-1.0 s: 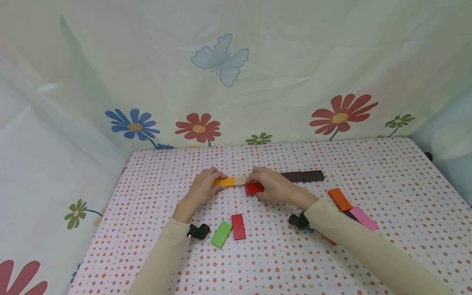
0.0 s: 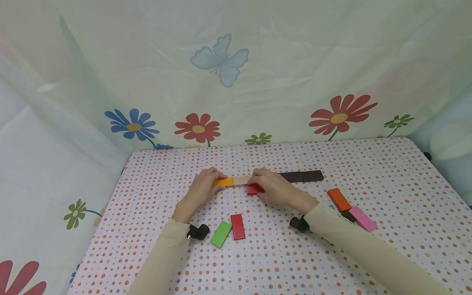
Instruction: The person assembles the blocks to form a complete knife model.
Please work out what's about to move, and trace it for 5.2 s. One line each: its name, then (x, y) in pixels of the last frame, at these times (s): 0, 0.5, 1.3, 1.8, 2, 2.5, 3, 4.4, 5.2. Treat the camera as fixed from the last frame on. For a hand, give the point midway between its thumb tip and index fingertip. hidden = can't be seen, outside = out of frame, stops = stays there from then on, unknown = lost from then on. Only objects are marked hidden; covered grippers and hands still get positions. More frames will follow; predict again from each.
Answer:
red rectangular block: (237, 227) (237, 227) (238, 228) (247, 233) (249, 238) (250, 241) (275, 199) stops
right hand: (262, 191) (263, 191) (245, 226) (256, 232) (259, 240) (259, 243) (283, 204) (286, 199) (274, 203)

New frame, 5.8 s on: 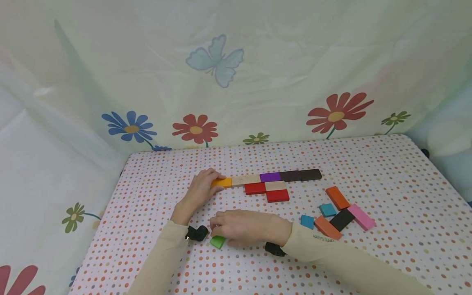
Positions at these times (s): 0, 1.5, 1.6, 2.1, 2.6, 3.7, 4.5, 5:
green rectangular block: (219, 238) (237, 239) (241, 236) (253, 198) stops
right hand: (230, 240) (246, 241) (249, 237) (259, 200) (260, 197) (262, 200) (277, 197) (330, 198)

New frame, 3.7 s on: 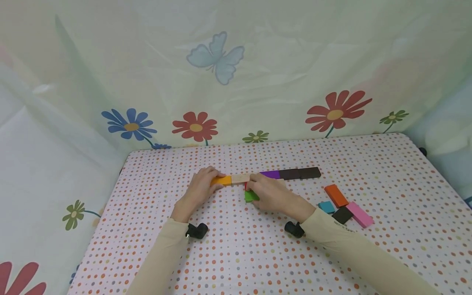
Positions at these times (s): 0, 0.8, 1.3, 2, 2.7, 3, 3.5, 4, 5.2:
orange rectangular block: (336, 196) (336, 196) (336, 196) (335, 195) (333, 192) (315, 185) (262, 201) (256, 207) (255, 207)
right hand: (261, 198) (277, 195) (329, 196) (338, 195) (337, 191) (319, 186) (269, 202) (263, 208) (261, 208)

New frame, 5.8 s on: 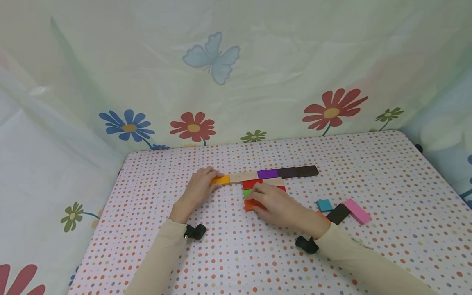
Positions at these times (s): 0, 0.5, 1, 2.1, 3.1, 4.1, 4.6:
light orange rectangular block: (322, 216) (322, 216) (322, 216) (324, 222) (297, 196) (276, 201) (277, 202)
left hand: (233, 181) (249, 181) (269, 195) stops
right hand: (261, 205) (293, 197) (323, 212) (328, 222) (306, 200) (284, 203) (285, 204)

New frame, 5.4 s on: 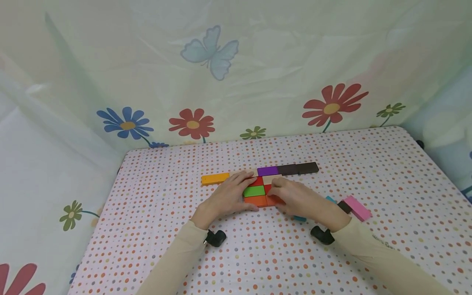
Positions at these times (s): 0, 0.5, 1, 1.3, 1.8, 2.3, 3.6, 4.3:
pink rectangular block: (357, 208) (357, 208) (357, 208) (357, 208) (357, 207) (355, 199) (292, 176) (292, 179)
right hand: (284, 202) (284, 200) (318, 197) (341, 198) (356, 206) (362, 201) (298, 180) (299, 181)

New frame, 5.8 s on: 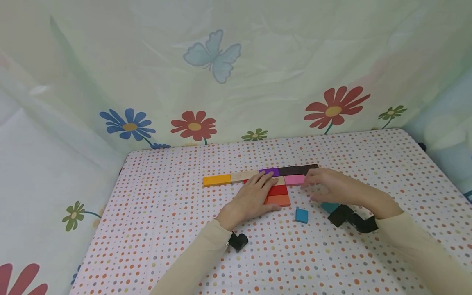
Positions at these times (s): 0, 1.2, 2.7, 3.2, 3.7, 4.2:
dark brown rectangular block: (340, 216) (342, 216) (298, 188) stops
right hand: (315, 197) (347, 223) (304, 190) stops

